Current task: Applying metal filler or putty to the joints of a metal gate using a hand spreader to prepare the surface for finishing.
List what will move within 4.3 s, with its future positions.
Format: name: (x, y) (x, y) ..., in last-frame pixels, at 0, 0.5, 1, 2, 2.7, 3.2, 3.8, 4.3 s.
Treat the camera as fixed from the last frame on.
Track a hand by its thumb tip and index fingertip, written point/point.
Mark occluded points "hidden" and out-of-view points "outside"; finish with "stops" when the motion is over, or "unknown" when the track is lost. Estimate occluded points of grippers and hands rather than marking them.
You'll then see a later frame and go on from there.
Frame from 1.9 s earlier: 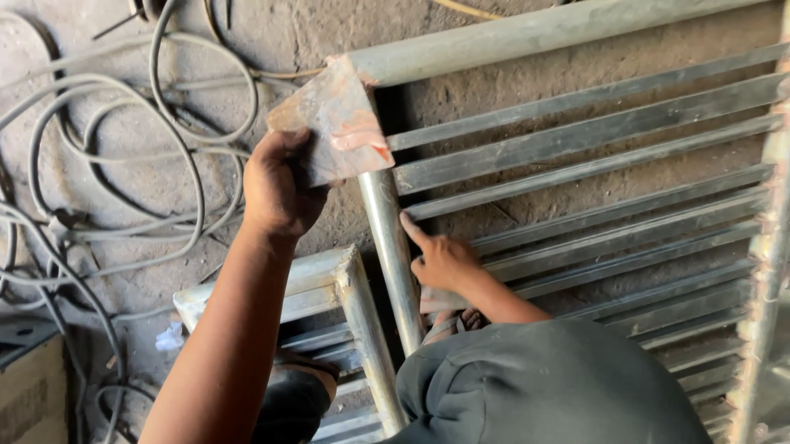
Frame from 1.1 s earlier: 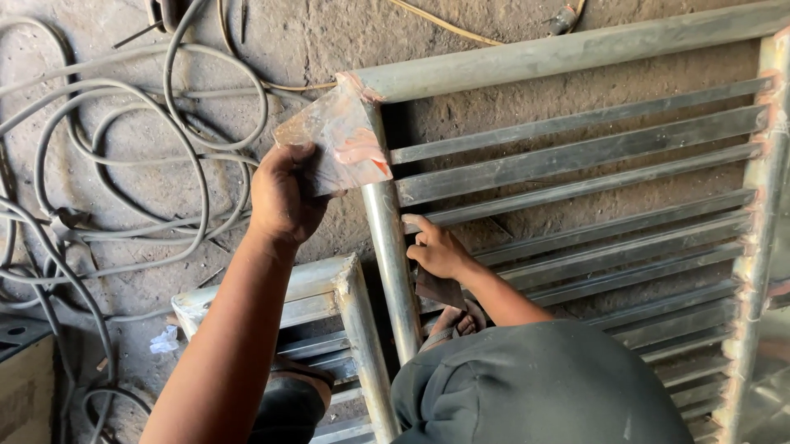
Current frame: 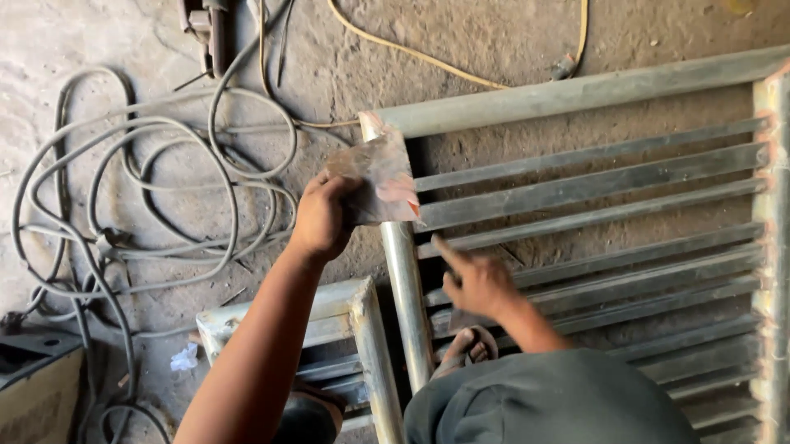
metal plate with pink putty: (377, 180) (390, 198) (357, 176) (369, 175) (369, 182) (378, 186) (399, 198) (386, 183)
small metal hand spreader: (469, 319) (470, 296) (458, 323) (449, 316) (445, 315) (447, 321) (497, 293) (507, 307)
left hand: (355, 181)/(356, 180) (373, 196)/(380, 195) (338, 176)/(333, 178) (343, 178)/(339, 176) (343, 183)/(341, 181) (353, 185)/(352, 184) (381, 190)/(382, 190) (374, 195)/(377, 196)
right hand: (448, 280)/(433, 237) (441, 252)/(421, 212) (437, 288)/(421, 268) (426, 283)/(410, 262) (425, 283)/(411, 262) (429, 288)/(413, 264) (456, 241)/(453, 246) (474, 271)/(451, 243)

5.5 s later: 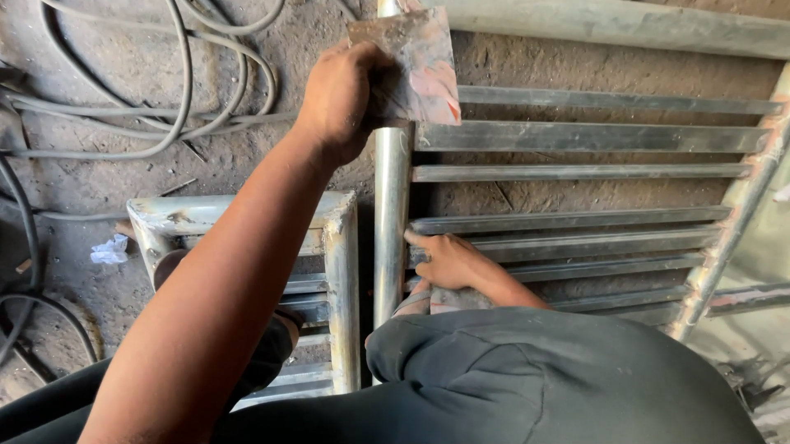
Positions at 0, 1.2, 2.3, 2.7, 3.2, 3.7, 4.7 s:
metal plate with pink putty: (407, 69) (429, 121) (418, 87) (413, 83) (416, 78) (460, 13) (377, 125)
small metal hand spreader: (454, 300) (521, 245) (462, 302) (458, 305) (456, 304) (549, 259) (378, 315)
left hand: (388, 65)/(386, 74) (418, 93)/(429, 98) (398, 76)/(397, 74) (392, 73)/(396, 73) (400, 68)/(401, 69) (393, 21)/(388, 29) (352, 125)/(371, 109)
right hand: (425, 265)/(409, 224) (507, 189)/(491, 139) (435, 265)/(408, 227) (430, 271)/(405, 230) (432, 267)/(408, 230) (509, 227)/(481, 195) (397, 275)/(398, 244)

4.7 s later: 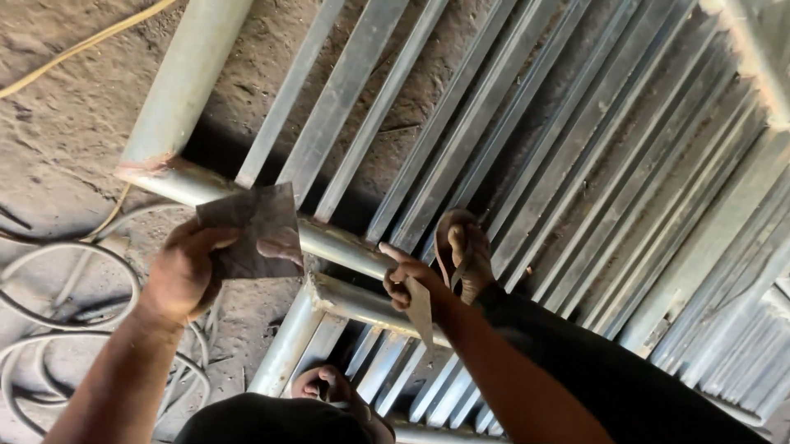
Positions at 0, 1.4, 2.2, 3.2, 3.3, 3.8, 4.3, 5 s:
metal plate with pink putty: (253, 232) (255, 252) (259, 258) (271, 261) (273, 260) (285, 263) (276, 255) (258, 265)
small metal hand spreader: (420, 310) (374, 335) (399, 327) (414, 334) (410, 332) (382, 330) (430, 333) (438, 290)
left hand: (243, 254)/(234, 235) (241, 250)/(245, 242) (245, 255)/(248, 249) (253, 274)/(268, 255) (259, 266)/(275, 266) (265, 264)/(287, 258) (252, 259)/(272, 253) (241, 265)/(259, 267)
right hand: (395, 278)/(381, 245) (356, 291)/(376, 246) (370, 290)/(375, 252) (379, 292)/(372, 251) (374, 291)/(366, 260) (333, 294)/(285, 271) (377, 300)/(347, 291) (401, 274)/(391, 239)

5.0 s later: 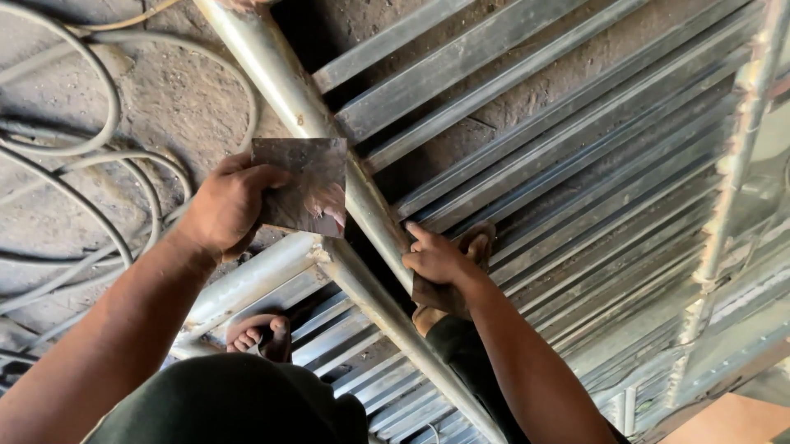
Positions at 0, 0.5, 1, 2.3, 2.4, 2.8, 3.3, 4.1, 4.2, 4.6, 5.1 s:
metal plate with pink putty: (300, 185) (307, 181) (303, 197) (290, 181) (289, 181) (293, 185) (297, 187) (292, 184) (289, 189) (287, 200) (288, 200)
small metal hand spreader: (437, 294) (437, 299) (443, 306) (470, 317) (472, 316) (452, 306) (459, 319) (448, 283) (445, 280) (442, 299) (445, 309)
left hand: (284, 176)/(297, 187) (290, 169)/(297, 173) (305, 187)/(312, 191) (277, 174)/(283, 174) (272, 172)/(274, 175) (275, 178)/(280, 174) (288, 177)/(290, 181) (272, 184)/(272, 188) (275, 183)/(274, 186) (282, 186)/(286, 193) (277, 192)/(279, 197)
right hand: (412, 263)/(410, 224) (416, 266)/(405, 224) (431, 264)/(412, 222) (438, 271)/(410, 241) (445, 273)/(419, 244) (440, 264)/(408, 232) (440, 273)/(409, 236) (413, 263)/(409, 224) (412, 260)/(409, 224) (419, 261)/(411, 226) (424, 270)/(411, 233)

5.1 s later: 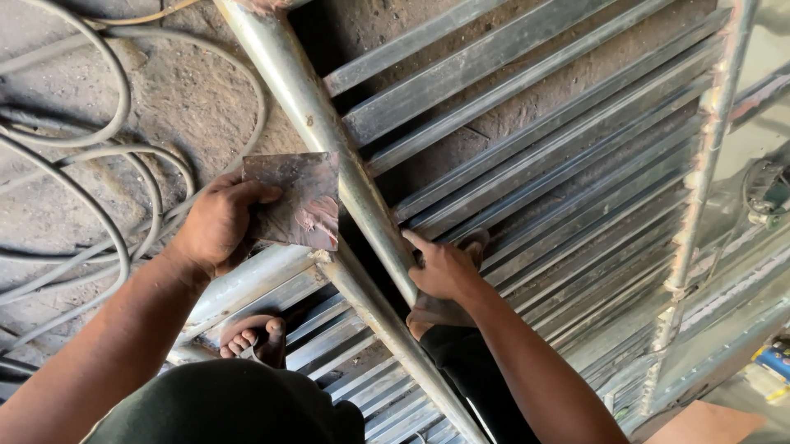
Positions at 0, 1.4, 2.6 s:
metal plate with pink putty: (293, 200) hidden (329, 192)
small metal hand spreader: (439, 311) (439, 322) (384, 333)
right hand: (419, 273)/(406, 237) (432, 289)/(412, 257) (387, 288)/(407, 251)

